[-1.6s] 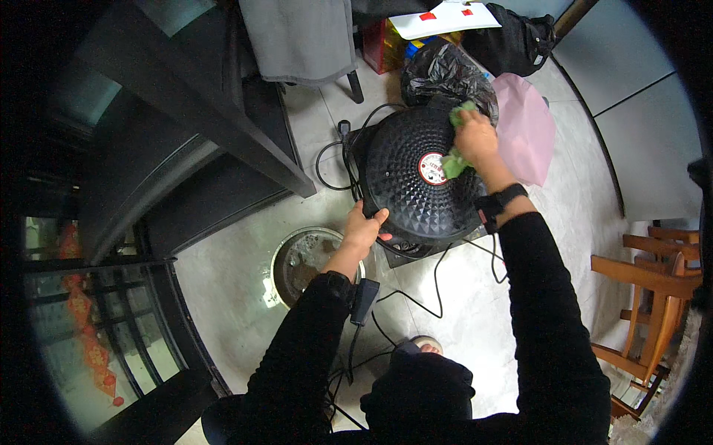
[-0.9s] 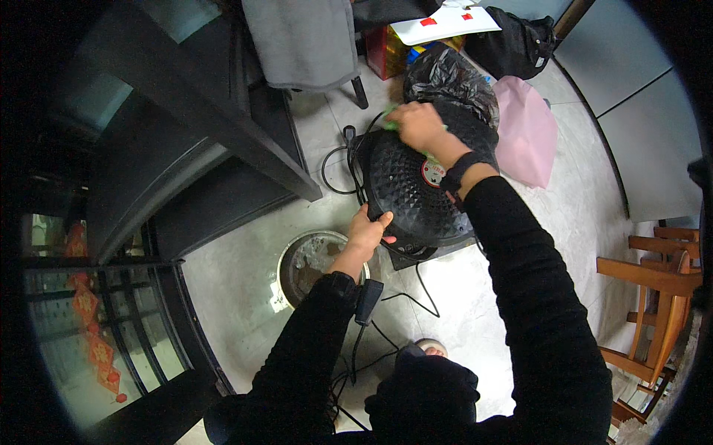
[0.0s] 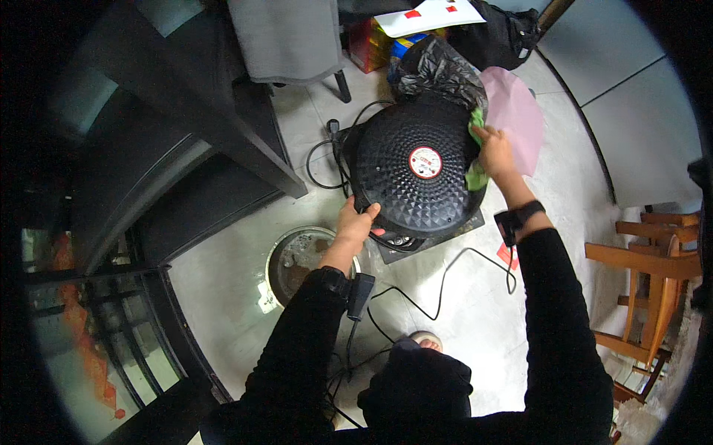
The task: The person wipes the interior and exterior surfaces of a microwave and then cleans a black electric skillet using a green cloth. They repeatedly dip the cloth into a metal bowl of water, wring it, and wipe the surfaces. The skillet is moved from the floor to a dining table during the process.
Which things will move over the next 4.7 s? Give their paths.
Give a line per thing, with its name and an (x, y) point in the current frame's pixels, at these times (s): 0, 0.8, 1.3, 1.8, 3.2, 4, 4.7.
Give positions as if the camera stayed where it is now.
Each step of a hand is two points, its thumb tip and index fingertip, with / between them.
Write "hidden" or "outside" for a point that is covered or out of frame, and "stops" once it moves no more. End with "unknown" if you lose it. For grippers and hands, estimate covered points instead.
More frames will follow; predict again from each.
green cloth: (476, 154) (478, 193) (479, 156) (475, 178) (394, 174) (368, 201) (418, 233)
left hand: (378, 204)/(371, 196) (378, 204)/(368, 195) (375, 203)/(364, 197) (378, 200)/(370, 196) (384, 204)/(382, 202) (338, 208)/(371, 206) (366, 207)/(372, 207)
right hand: (485, 144)/(473, 126) (479, 193)/(482, 174) (473, 174)/(471, 155) (472, 200)/(462, 180) (373, 194)/(359, 183) (383, 221)/(363, 207) (428, 232)/(409, 219)

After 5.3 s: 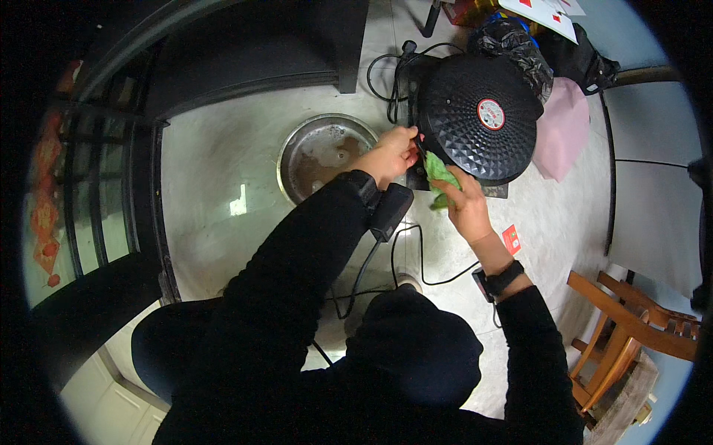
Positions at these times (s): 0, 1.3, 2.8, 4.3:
green cloth: (439, 178) (452, 193) (458, 189) (436, 136)
right hand: (448, 192)/(435, 178) (463, 197)/(458, 182) (472, 195)/(467, 179) (457, 154)/(439, 141)

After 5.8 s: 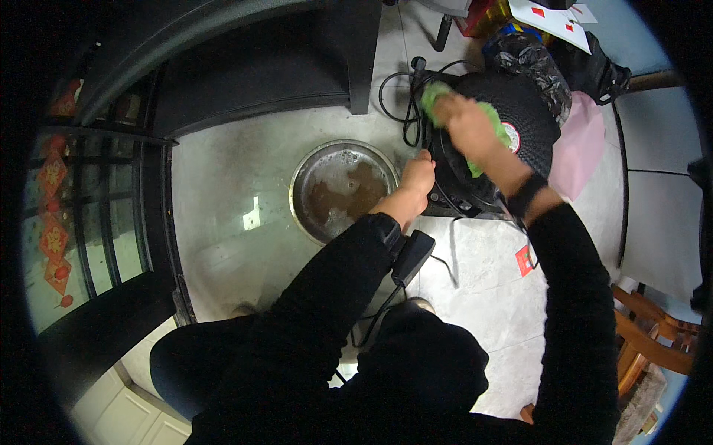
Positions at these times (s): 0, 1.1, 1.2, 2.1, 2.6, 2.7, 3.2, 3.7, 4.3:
black electric skillet: (499, 138) (493, 140) (488, 142) (485, 142) (490, 140) (489, 141) (486, 143) (492, 142) (497, 141)
green cloth: (474, 120) (471, 147) (499, 120) (504, 121) (533, 167) (532, 168) (517, 101) (526, 177) (482, 164)
left hand: (425, 149)/(436, 162) (416, 149)/(427, 161) (416, 149)/(426, 161) (415, 155)/(425, 167) (414, 157)/(424, 170) (415, 157)/(424, 171) (412, 156)/(421, 170) (417, 155)/(425, 168) (426, 148)/(436, 162)
right hand: (450, 128)/(438, 115) (487, 162)/(475, 134) (511, 134)/(503, 108) (502, 129)/(496, 107) (551, 142)/(548, 137) (547, 137)/(545, 134) (509, 84)/(500, 71) (531, 176)/(542, 158) (468, 172)/(453, 150)

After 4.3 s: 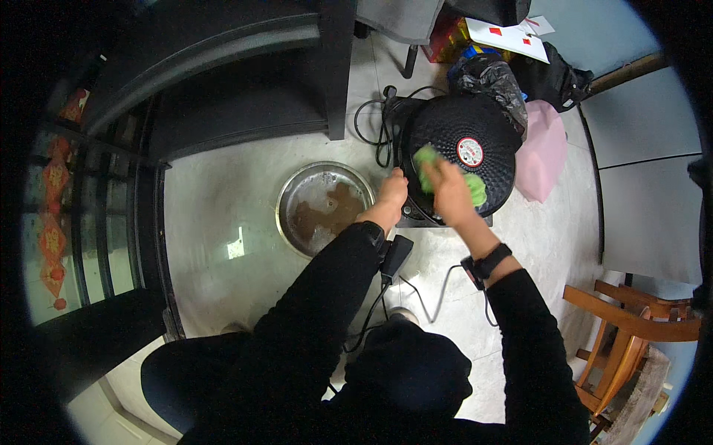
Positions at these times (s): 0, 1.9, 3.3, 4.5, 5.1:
green cloth: (449, 176) (448, 175) (457, 163) (456, 131) (458, 175)
left hand: (397, 167)/(408, 180) (399, 168)/(409, 186) (438, 118)/(446, 110) (477, 100)/(487, 101) (438, 197)/(457, 190)
right hand: (436, 185)/(422, 166) (448, 169)/(432, 144) (491, 149)/(477, 144) (505, 93)/(477, 89) (487, 214)/(480, 200)

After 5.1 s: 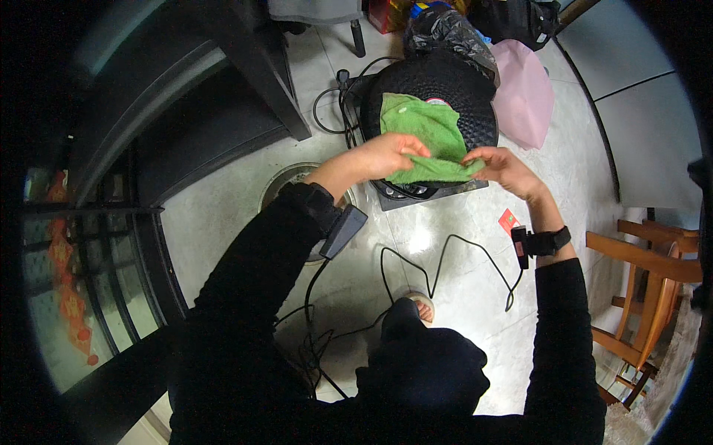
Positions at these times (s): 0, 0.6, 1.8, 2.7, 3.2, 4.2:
green cloth: (429, 141) (419, 123) (435, 56) (403, 67) (480, 154) (469, 116)
left hand: (413, 170)/(432, 158) (390, 145)/(395, 121) (392, 179)/(393, 166) stops
right hand: (472, 176)/(460, 162) (436, 125)/(460, 116) (433, 70)/(431, 56) (396, 84)/(390, 69) (465, 171)/(473, 149) (457, 135)/(459, 113)

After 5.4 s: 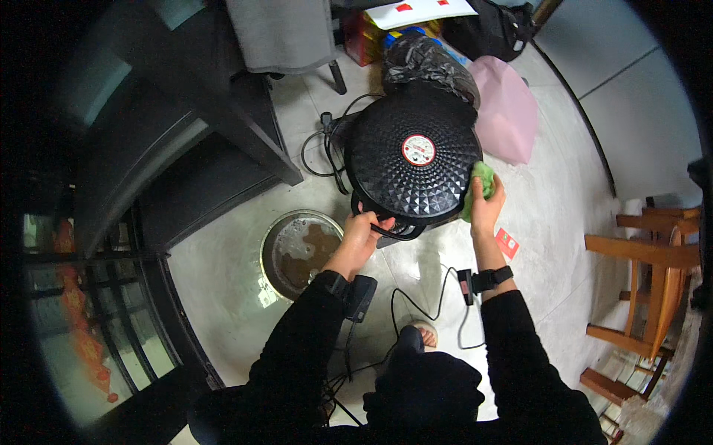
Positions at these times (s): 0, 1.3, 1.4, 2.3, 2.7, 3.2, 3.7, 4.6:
black electric skillet: (413, 155) (444, 176) (445, 174) (591, 167) (597, 18) hidden hidden hidden
green cloth: (479, 186) (579, 134) (590, 122) (602, 99) (663, 141) hidden hidden hidden
black plastic bag: (429, 65) (502, 72) (509, 72) (528, 74) (622, 88) hidden hidden hidden
left hand: (378, 220)/(381, 204) (273, 369)/(293, 279) (251, 396)/(273, 291) unknown
right hand: (474, 177)/(493, 172) (593, 109)/(582, 111) (604, 98)/(595, 100) (607, 64)/(590, 62) (647, 88)/(634, 103) unknown

